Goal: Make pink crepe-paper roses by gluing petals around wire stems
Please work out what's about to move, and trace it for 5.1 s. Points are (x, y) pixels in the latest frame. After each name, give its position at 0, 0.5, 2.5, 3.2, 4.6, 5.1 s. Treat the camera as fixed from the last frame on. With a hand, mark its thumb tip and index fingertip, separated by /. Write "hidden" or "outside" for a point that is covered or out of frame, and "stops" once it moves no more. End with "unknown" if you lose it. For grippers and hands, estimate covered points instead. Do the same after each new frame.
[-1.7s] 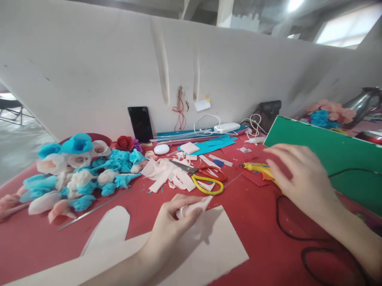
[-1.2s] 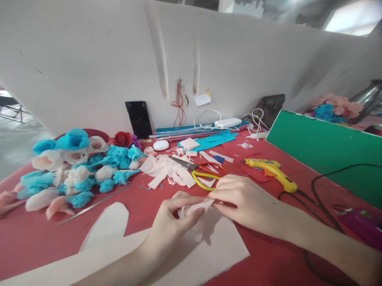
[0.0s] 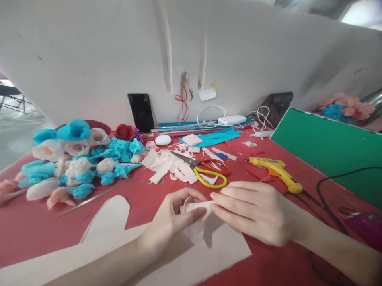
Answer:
pink crepe-paper rose on wire stem: (196, 212) (196, 210) (201, 212) (178, 203) stops
white power bank with cord: (232, 120) (232, 120) (240, 110) (233, 113) (250, 100) (242, 93)
left hand: (208, 205)/(204, 206) (208, 204)/(205, 205) (205, 206)/(206, 210) (196, 133)/(195, 129) (195, 122)/(192, 119) (224, 102)/(221, 104)
right hand: (231, 218)/(214, 210) (228, 216)/(210, 208) (237, 115)/(240, 108) (231, 117)/(234, 111) (246, 95)/(250, 96) (242, 90)/(248, 90)

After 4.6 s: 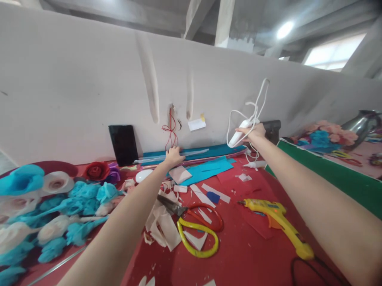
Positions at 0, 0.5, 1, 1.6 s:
white power bank with cord: (241, 133) (230, 133) (222, 131) (276, 174)
left hand: (186, 152)/(183, 148) (214, 139)/(211, 139) (235, 133)/(226, 139) unknown
right hand: (237, 126)/(241, 126) (232, 125)/(238, 124) (213, 138)/(220, 132) (248, 148)/(250, 144)

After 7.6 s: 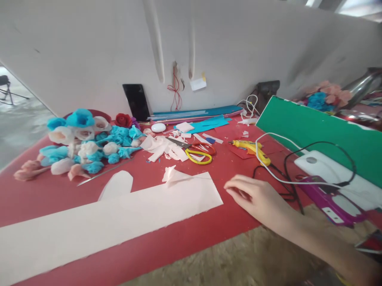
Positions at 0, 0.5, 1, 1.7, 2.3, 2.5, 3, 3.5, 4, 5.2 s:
pink crepe-paper rose on wire stem: (174, 176) (173, 177) (160, 145) (148, 126) (152, 130) (152, 134) (149, 136) (151, 138) (154, 137) (164, 135)
right hand: (231, 190)/(225, 193) (194, 180)/(196, 178) (182, 163)/(181, 167) (167, 159)/(168, 166) (169, 161)/(168, 167) (168, 163)/(168, 170) (166, 167)/(164, 172) (164, 171)/(163, 174) (165, 171)/(164, 169) (165, 166)/(162, 172)

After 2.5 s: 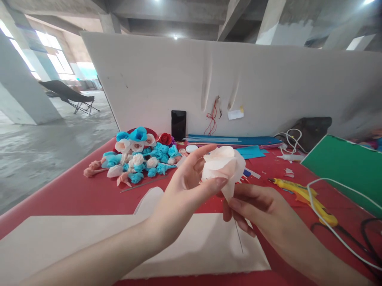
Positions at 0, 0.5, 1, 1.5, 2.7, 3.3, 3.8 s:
pink crepe-paper rose on wire stem: (224, 168) (221, 170) (221, 172) (226, 172) (243, 175) (241, 188) (231, 212)
left hand: (227, 172)/(218, 146) (228, 177)/(218, 145) (233, 183)/(226, 157) (235, 186)/(222, 151) (241, 188)/(245, 191) (257, 216)/(243, 194) (253, 260)/(254, 223)
right hand: (223, 197)/(220, 204) (221, 201)/(215, 205) (220, 205)/(216, 208) (220, 206)/(218, 202) (224, 201)/(219, 207) (218, 213)/(218, 221) unknown

